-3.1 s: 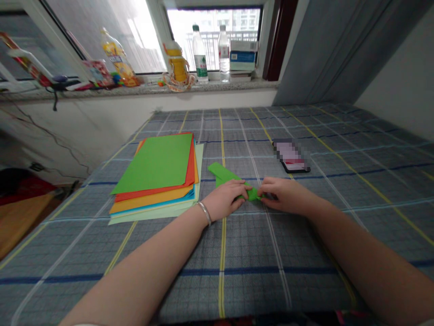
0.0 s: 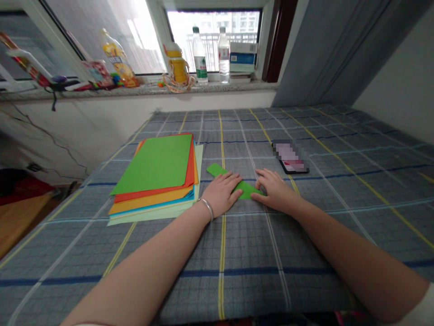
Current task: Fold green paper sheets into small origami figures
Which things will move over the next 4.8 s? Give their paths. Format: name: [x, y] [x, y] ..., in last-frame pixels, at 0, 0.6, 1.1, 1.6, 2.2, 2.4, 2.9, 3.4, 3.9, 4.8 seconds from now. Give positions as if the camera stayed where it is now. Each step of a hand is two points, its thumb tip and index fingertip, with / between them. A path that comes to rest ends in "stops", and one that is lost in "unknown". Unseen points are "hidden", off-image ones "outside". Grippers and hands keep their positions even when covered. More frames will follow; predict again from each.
folded green origami paper: [239, 185] [235, 183] [242, 186] [257, 212] [241, 190] stops
left hand: [241, 191]/[242, 180] [231, 179]/[213, 162] [241, 192]/[249, 182] [255, 235]/[266, 208] [250, 204]/[246, 183] [248, 204]/[246, 182] [246, 196]/[246, 186] [245, 198]/[248, 186] [242, 189]/[246, 188] [245, 198]/[248, 187]
right hand: [252, 196]/[258, 192] [262, 189]/[262, 190] [268, 179]/[269, 181] [261, 183]/[253, 178] [260, 183]/[251, 179] [257, 200]/[248, 183] [256, 212]/[250, 195] [262, 194]/[253, 190] [265, 208]/[251, 200] [253, 196]/[254, 192]

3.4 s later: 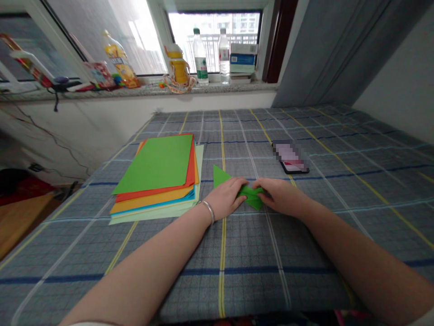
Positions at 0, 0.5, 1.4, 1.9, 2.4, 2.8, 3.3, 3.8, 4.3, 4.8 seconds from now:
folded green origami paper: [243, 189] [244, 191] [241, 190] [236, 185] stops
left hand: [246, 197]/[249, 185] [242, 189]/[246, 188] [245, 197]/[249, 187] [246, 199]/[251, 195] [247, 202]/[249, 200] [247, 200]/[250, 195] [246, 199]/[249, 197] [244, 200]/[247, 204] [247, 203]/[252, 205] [245, 203]/[244, 203]
right hand: [262, 194]/[253, 190] [265, 208]/[252, 200] [253, 195]/[254, 192] [259, 194]/[257, 191] [260, 197]/[257, 192] [256, 192]/[257, 192] [260, 196]/[258, 193] [267, 201]/[257, 199] [264, 203]/[255, 204] [266, 202]/[265, 206]

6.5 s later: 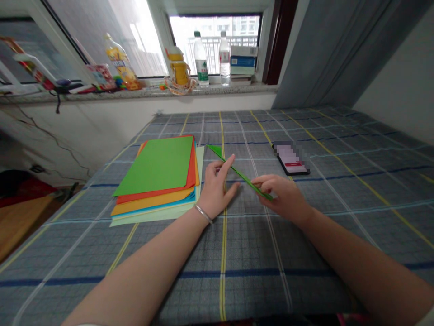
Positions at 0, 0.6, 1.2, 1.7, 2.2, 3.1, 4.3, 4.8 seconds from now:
folded green origami paper: [242, 175] [259, 182] [259, 182] [258, 181] [258, 181] [258, 183] [260, 186] [252, 178]
left hand: [238, 183]/[233, 157] [246, 206]/[255, 190] [243, 216]/[254, 194] [252, 211]/[254, 196] [252, 212]/[255, 213] [246, 214]/[252, 214] [244, 198]/[246, 186] [247, 193]/[250, 172]
right hand: [260, 195]/[263, 196] [253, 211]/[250, 208] [254, 207]/[255, 207] [255, 205]/[256, 201] [258, 204]/[256, 200] [258, 205]/[255, 199] [269, 198]/[265, 175] [262, 184]/[263, 164]

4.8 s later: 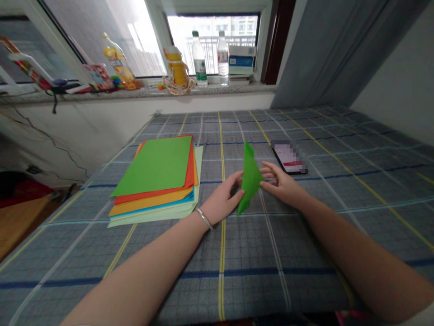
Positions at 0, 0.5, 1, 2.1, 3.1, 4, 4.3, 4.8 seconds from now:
folded green origami paper: [250, 177] [255, 176] [252, 181] [240, 182] [248, 189] stops
left hand: [245, 192]/[248, 172] [252, 201]/[252, 171] [241, 194]/[246, 166] [232, 182]/[236, 170] [226, 189]/[244, 179] [232, 188]/[240, 177] [229, 187]/[239, 179] [243, 196]/[241, 179]
right hand: [260, 184]/[261, 163] [253, 187]/[255, 158] [255, 187]/[249, 164] [257, 182]/[259, 182] [271, 184]/[264, 186] [267, 189]/[263, 189] [265, 190]/[258, 193] [263, 196]/[256, 194]

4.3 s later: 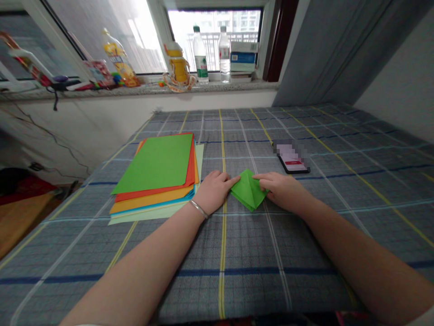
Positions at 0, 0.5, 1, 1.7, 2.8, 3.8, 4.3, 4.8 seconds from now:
left hand: [230, 186]/[240, 178] [244, 195]/[242, 178] [247, 197]/[241, 177] [248, 188]/[245, 172] [235, 201]/[231, 186] [242, 197]/[239, 196] [241, 191]/[239, 192] [242, 186]/[240, 188]
right hand: [267, 189]/[259, 192] [264, 195]/[257, 193] [250, 208]/[246, 179] [245, 203]/[243, 173] [262, 203]/[264, 189] [265, 198]/[258, 197] [259, 194]/[262, 198] [255, 192]/[256, 192]

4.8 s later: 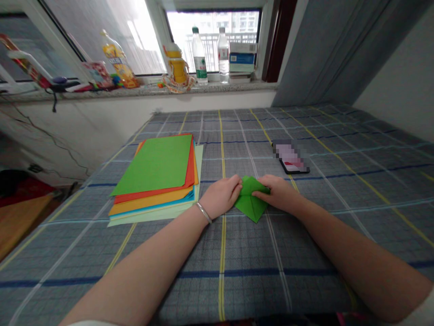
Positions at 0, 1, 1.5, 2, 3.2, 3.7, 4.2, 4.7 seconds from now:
left hand: [241, 187]/[240, 189] [241, 194]/[247, 185] [240, 197]/[246, 186] [242, 200]/[240, 196] [238, 193]/[232, 197] [238, 185]/[235, 183] [238, 184]/[239, 182] [249, 191]/[241, 181]
right hand: [254, 193]/[256, 193] [256, 195]/[254, 192] [257, 197]/[249, 189] [254, 200]/[252, 198] [259, 193]/[261, 194] [256, 184]/[255, 180] [255, 184]/[250, 179] [249, 189]/[251, 180]

